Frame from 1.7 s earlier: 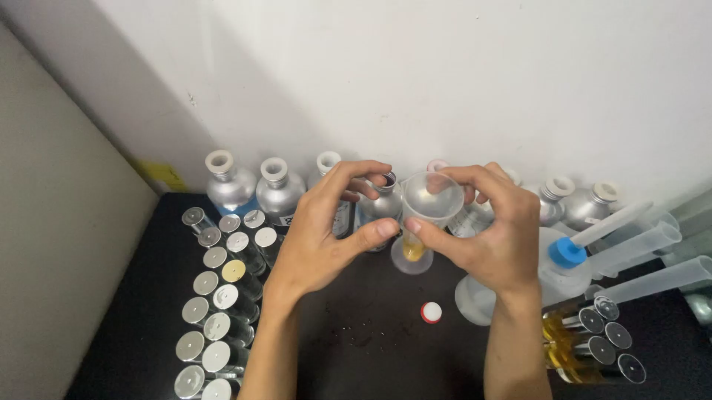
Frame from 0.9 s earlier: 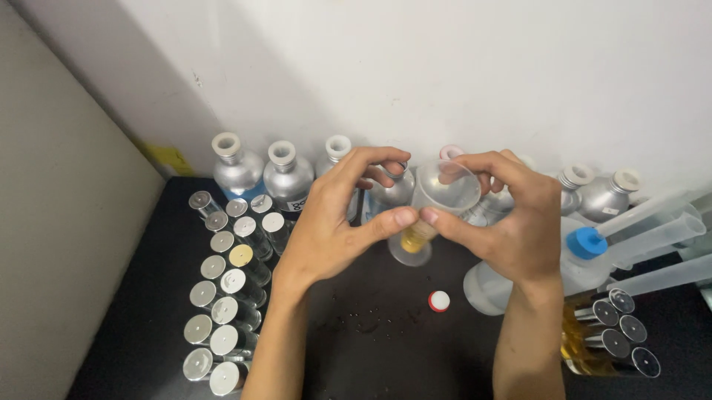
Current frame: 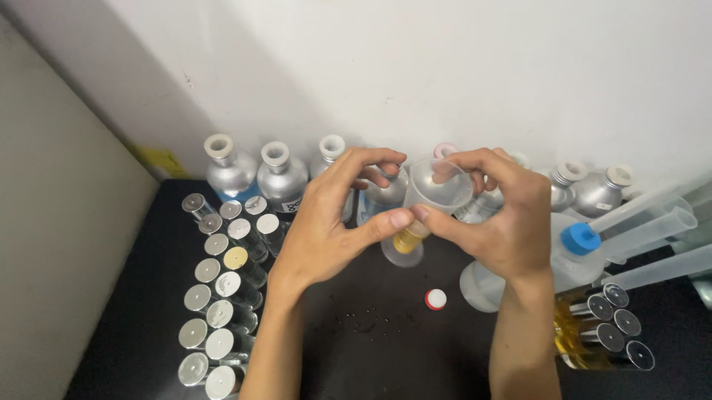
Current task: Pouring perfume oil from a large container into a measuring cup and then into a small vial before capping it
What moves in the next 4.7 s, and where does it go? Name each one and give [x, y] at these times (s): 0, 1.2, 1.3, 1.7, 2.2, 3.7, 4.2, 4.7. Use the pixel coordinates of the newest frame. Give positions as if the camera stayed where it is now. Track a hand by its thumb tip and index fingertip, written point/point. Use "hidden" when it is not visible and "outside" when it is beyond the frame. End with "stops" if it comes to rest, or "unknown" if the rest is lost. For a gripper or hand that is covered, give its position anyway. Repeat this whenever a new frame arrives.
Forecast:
clear plastic measuring cup: [425, 210] [426, 206] [432, 202] [434, 192] [430, 208] [438, 196] [437, 209] [436, 209]
left hand: [409, 214]/[404, 165] [412, 213]/[407, 165] [409, 213]/[405, 163] [411, 213]/[406, 165] [408, 213]/[404, 165] [385, 198]/[384, 180] [387, 204]/[386, 181] [391, 202]/[388, 182]
right hand: [415, 206]/[440, 163] [415, 207]/[442, 167] [416, 199]/[445, 159] [411, 204]/[443, 157] [417, 206]/[442, 163] [424, 206]/[448, 158] [426, 210]/[447, 164] [432, 207]/[450, 164]

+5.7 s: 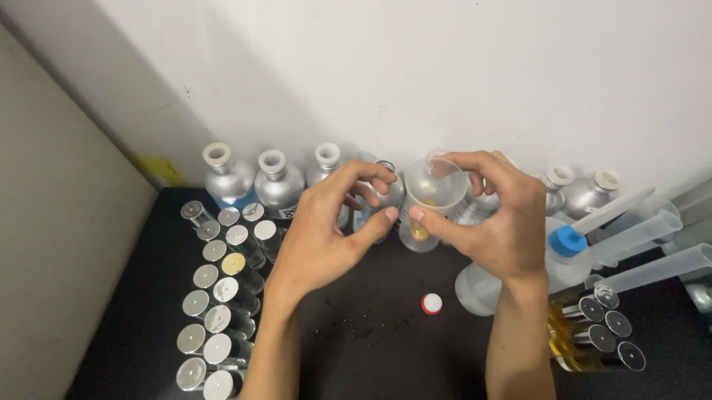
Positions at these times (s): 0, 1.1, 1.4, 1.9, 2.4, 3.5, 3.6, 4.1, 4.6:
clear plastic measuring cup: [429, 204] [418, 213] [419, 208] [424, 207] [422, 216] [422, 202] [419, 210] [424, 205] [422, 217]
right hand: [415, 207]/[436, 162] [412, 217]/[430, 172] [416, 212]/[433, 175] [415, 211]/[434, 166] [413, 215]/[432, 175] [413, 208]/[431, 165] [413, 213]/[431, 174] [412, 208]/[432, 163] [414, 216]/[431, 178]

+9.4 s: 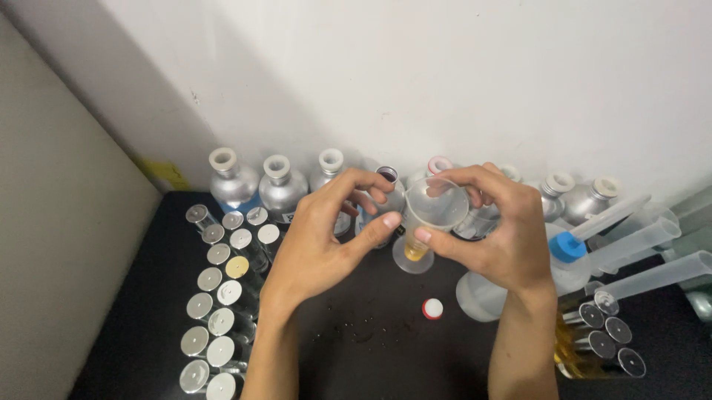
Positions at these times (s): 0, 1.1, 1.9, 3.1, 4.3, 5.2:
clear plastic measuring cup: [428, 223] [414, 242] [400, 261] [400, 273] [402, 280] [396, 284]
left hand: [397, 218]/[393, 195] [388, 232]/[372, 210] [368, 231]/[357, 212] [375, 233]/[360, 214] [367, 239]/[350, 222] [310, 242]/[299, 218]
right hand: [418, 232]/[432, 182] [409, 255]/[417, 213] [404, 279]/[400, 236] [405, 290]/[400, 254] [416, 301]/[404, 251] [301, 285]/[314, 260]

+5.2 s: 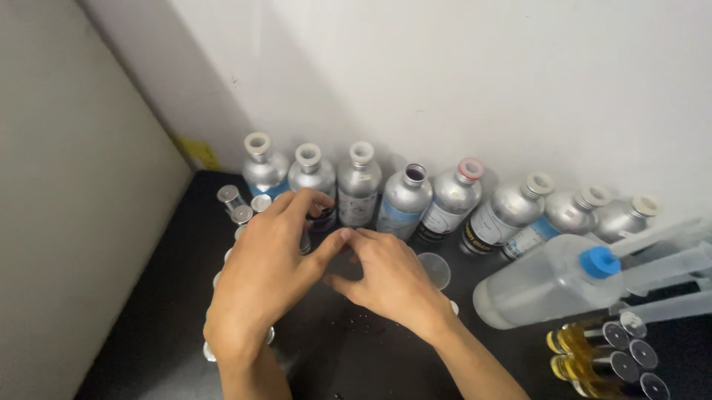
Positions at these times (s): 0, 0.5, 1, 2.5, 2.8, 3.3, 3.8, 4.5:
small clear glass vial: [305, 240] [305, 240] [298, 243] [434, 266] [441, 263] [428, 266] [419, 255] [422, 261]
silver spray cap with dip tube: [291, 222] [291, 222] [293, 226] [457, 234] [480, 233] [463, 232] [448, 231] [448, 237]
left hand: [340, 236]/[330, 212] [269, 252]/[259, 230] [283, 248]/[262, 232] [447, 285]/[448, 226] [452, 295]/[463, 225] [448, 283]/[444, 220] [439, 274]/[433, 239] [439, 282]/[433, 247]
right hand: [324, 277]/[339, 254] [303, 245]/[315, 222] [298, 252]/[304, 225] [433, 267]/[452, 251] [451, 269]/[469, 238] [445, 269]/[466, 234] [441, 248]/[459, 225] [442, 256]/[454, 210]

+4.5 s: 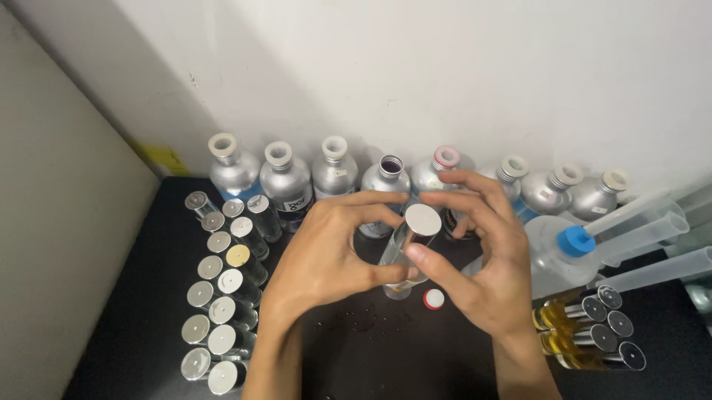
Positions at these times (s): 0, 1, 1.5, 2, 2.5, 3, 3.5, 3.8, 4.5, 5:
small clear glass vial: [397, 252] [396, 251] [396, 252] [392, 252] [393, 252] [393, 252] [396, 251] [398, 248] [391, 237] [383, 231]
silver spray cap with dip tube: [418, 228] [417, 226] [417, 227] [413, 227] [413, 228] [414, 230] [418, 230] [421, 225] [479, 240] [449, 254]
left hand: [414, 273]/[406, 238] [406, 270]/[402, 241] [404, 270]/[402, 240] [396, 268]/[395, 236] [397, 269]/[394, 237] [396, 266]/[396, 236] [396, 266]/[399, 236] [402, 266]/[402, 232] [405, 255]/[389, 220] [399, 246]/[378, 211]
right hand: [415, 247]/[424, 199] [414, 246]/[415, 199] [417, 247]/[416, 193] [410, 247]/[416, 199] [411, 249]/[420, 194] [407, 248]/[419, 198] [407, 244]/[423, 207] [416, 236]/[418, 209] [479, 262]/[506, 211] [449, 262]/[447, 228]

